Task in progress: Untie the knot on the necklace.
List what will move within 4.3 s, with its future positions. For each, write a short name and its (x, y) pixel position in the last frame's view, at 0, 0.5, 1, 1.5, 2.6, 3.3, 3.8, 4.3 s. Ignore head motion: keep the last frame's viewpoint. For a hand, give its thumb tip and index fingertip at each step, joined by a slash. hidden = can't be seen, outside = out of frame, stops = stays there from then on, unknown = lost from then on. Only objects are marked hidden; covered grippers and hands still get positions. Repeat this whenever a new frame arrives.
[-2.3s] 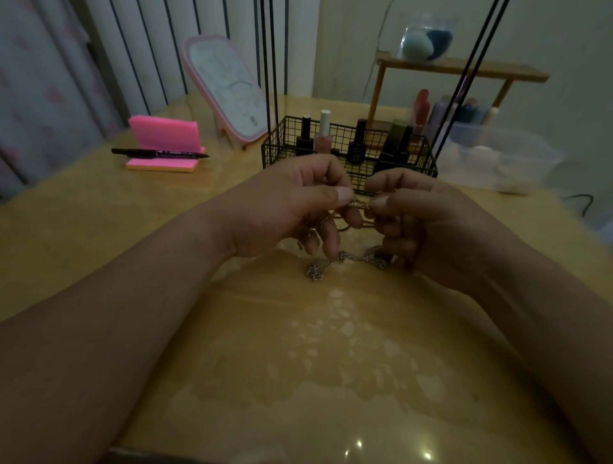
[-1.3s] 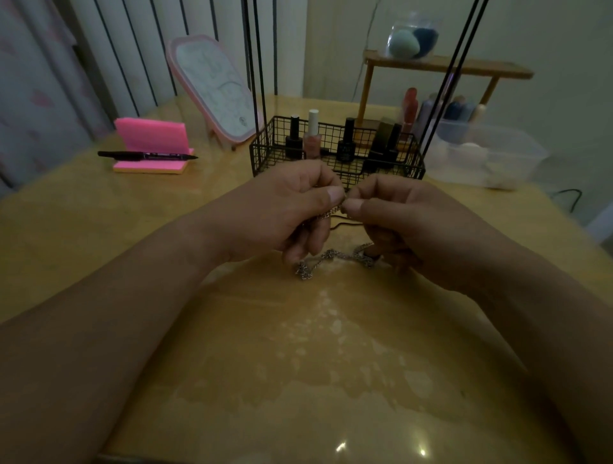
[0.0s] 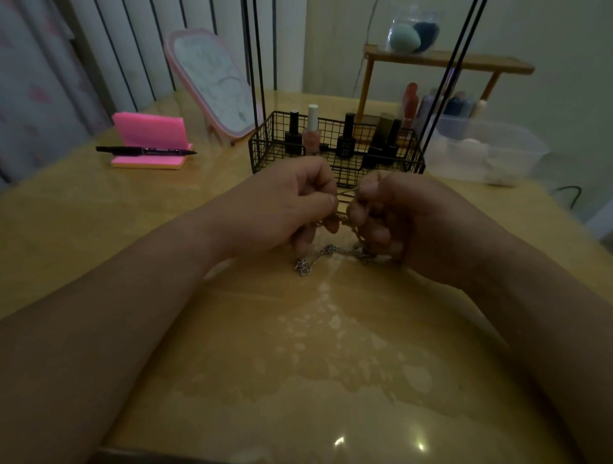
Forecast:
gold chain necklace with white pendant: (342, 209) (337, 208) (333, 204) (337, 205) (357, 188) (357, 198) (355, 198) (350, 198)
left hand: (331, 203)/(327, 205) (333, 196)/(330, 197) (328, 189)/(325, 190) (334, 190)/(333, 193) (334, 198)/(340, 193) (335, 206)/(336, 205) (333, 213)/(342, 203) (338, 205)/(332, 200)
right hand: (362, 197)/(359, 208) (345, 216)/(343, 211) (342, 214)/(336, 207) (338, 216)/(340, 216) (414, 140)/(398, 138) (414, 148)/(407, 138) (427, 142)/(425, 128) (368, 199)/(358, 190)

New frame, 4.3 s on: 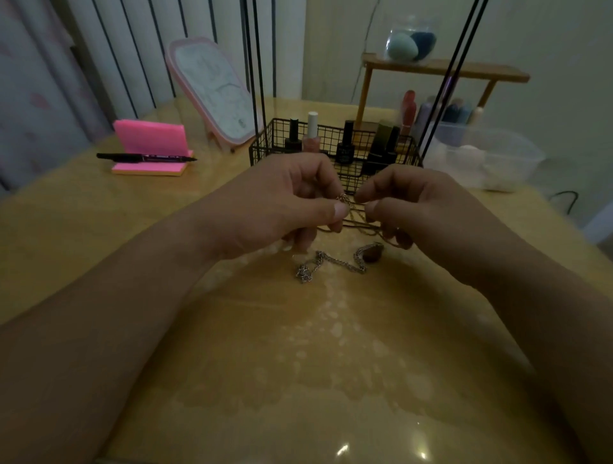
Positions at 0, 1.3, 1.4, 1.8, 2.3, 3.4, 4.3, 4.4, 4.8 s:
gold chain necklace with white pendant: (350, 205) (355, 218) (354, 220) (344, 209) (341, 208) (344, 215) (343, 217) (344, 214) (343, 211)
left hand: (338, 212)/(332, 207) (342, 216)/(343, 219) (343, 217)/(343, 219) (331, 197)/(329, 201) (335, 196)/(332, 200) (339, 208)/(339, 212) (338, 208)/(336, 210) (337, 204)/(336, 208) (335, 194)/(338, 200)
right hand: (368, 206)/(358, 197) (366, 194)/(362, 182) (363, 195)/(359, 183) (362, 196)/(360, 188) (352, 201)/(350, 207) (349, 208)/(354, 209) (352, 204)/(355, 208) (354, 203)/(357, 209) (356, 207)/(355, 216)

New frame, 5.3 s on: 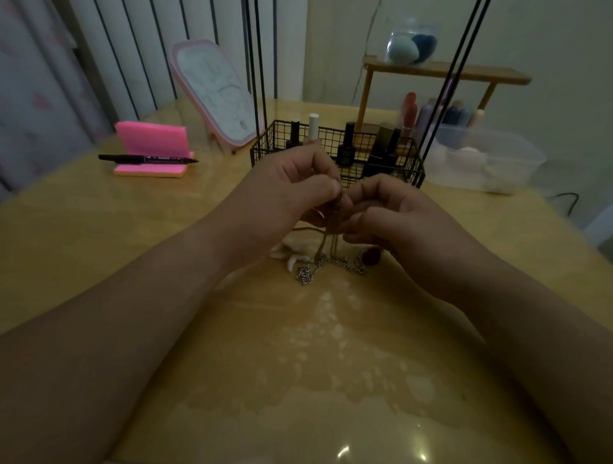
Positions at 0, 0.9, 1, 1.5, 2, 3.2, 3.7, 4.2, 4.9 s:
gold chain necklace with white pendant: (336, 220) (329, 237) (334, 236) (339, 206) (341, 206) (347, 215) (349, 209) (350, 199) (346, 210)
left hand: (329, 188)/(333, 193) (323, 186)/(324, 187) (326, 187)/(327, 190) (323, 188)/(319, 184) (338, 194)/(337, 178) (337, 207)/(338, 206) (335, 206)/(338, 208) (344, 191)/(344, 202) (336, 212)/(332, 209)
right hand: (347, 222)/(339, 205) (378, 179)/(390, 195) (376, 179)/(395, 196) (363, 205)/(356, 214) (341, 221)/(343, 215) (361, 201)/(359, 205) (365, 200)/(367, 198) (380, 191)/(366, 174) (365, 199)/(360, 177)

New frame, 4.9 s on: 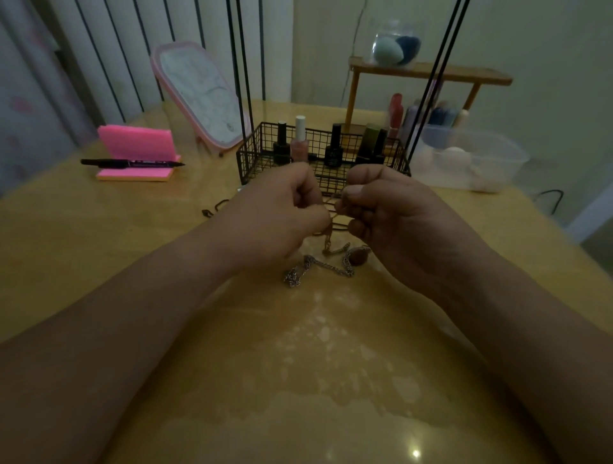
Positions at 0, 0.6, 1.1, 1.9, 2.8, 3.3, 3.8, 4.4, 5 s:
gold chain necklace with white pendant: (331, 212) (317, 204) (323, 198) (328, 200) (319, 203) (319, 203) (318, 197) (314, 190) (333, 182)
left hand: (322, 214)/(317, 211) (321, 165)/(315, 199) (329, 150)/(317, 206) (327, 176)/(333, 205) (316, 190)/(353, 191) (317, 192)/(355, 190) (316, 192)/(356, 183) (309, 191)/(345, 178) (290, 178)/(308, 197)
right hand: (349, 200)/(344, 179) (327, 206)/(326, 192) (341, 194)/(330, 180) (346, 192)/(336, 163) (330, 223)/(315, 194) (324, 232)/(310, 220) (332, 204)/(321, 202) (359, 183)/(343, 183) (445, 137)/(446, 145)

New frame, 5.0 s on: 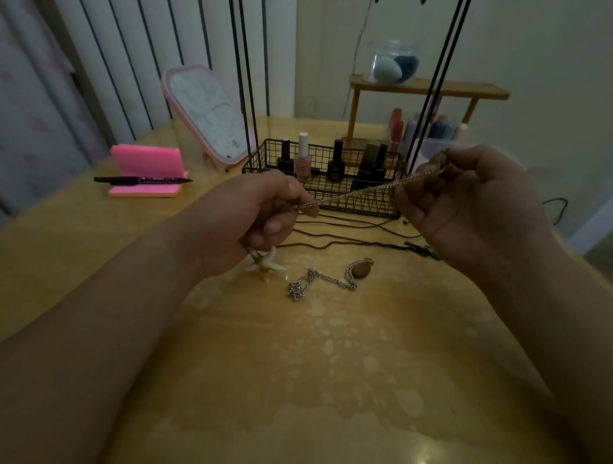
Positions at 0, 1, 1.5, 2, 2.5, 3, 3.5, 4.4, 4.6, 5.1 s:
gold chain necklace with white pendant: (335, 198) (331, 217) (332, 219) (330, 231) (331, 227) (337, 221) (339, 223) (337, 222) (339, 226) (335, 231)
left hand: (294, 195)/(311, 213) (311, 219)/(337, 196) (311, 219)/(334, 201) (324, 231)/(324, 238) (327, 231)/(329, 228) (328, 224)/(331, 229) (334, 229)/(329, 224) (330, 229)/(334, 220) (330, 231)/(334, 229) (329, 239)/(333, 233)
right hand: (442, 155)/(443, 162) (343, 229)/(325, 219) (350, 230)/(340, 233) (337, 230)/(334, 239) (331, 233)/(334, 239) (347, 223)/(343, 225) (349, 218)/(343, 227) (340, 227)/(341, 231) stops

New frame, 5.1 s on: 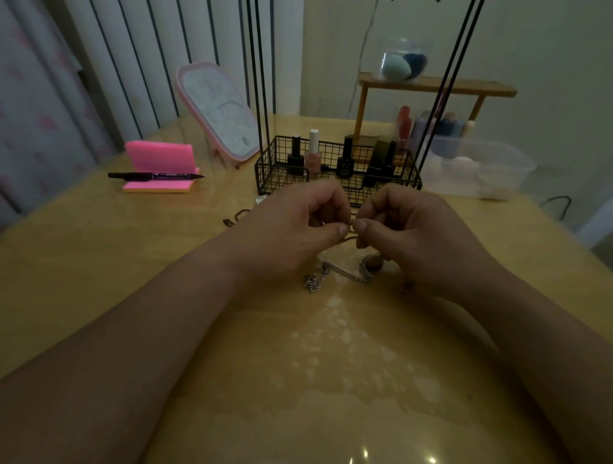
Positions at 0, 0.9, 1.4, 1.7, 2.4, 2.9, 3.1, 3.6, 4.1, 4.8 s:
left hand: (345, 232)/(350, 226) (354, 227)/(349, 236) (346, 213)/(339, 235) (344, 203)/(331, 237) (345, 223)/(345, 234) (343, 227)/(348, 233) (345, 225)/(348, 231) (347, 231)/(350, 226) (346, 233)/(346, 236) (343, 226)/(346, 232)

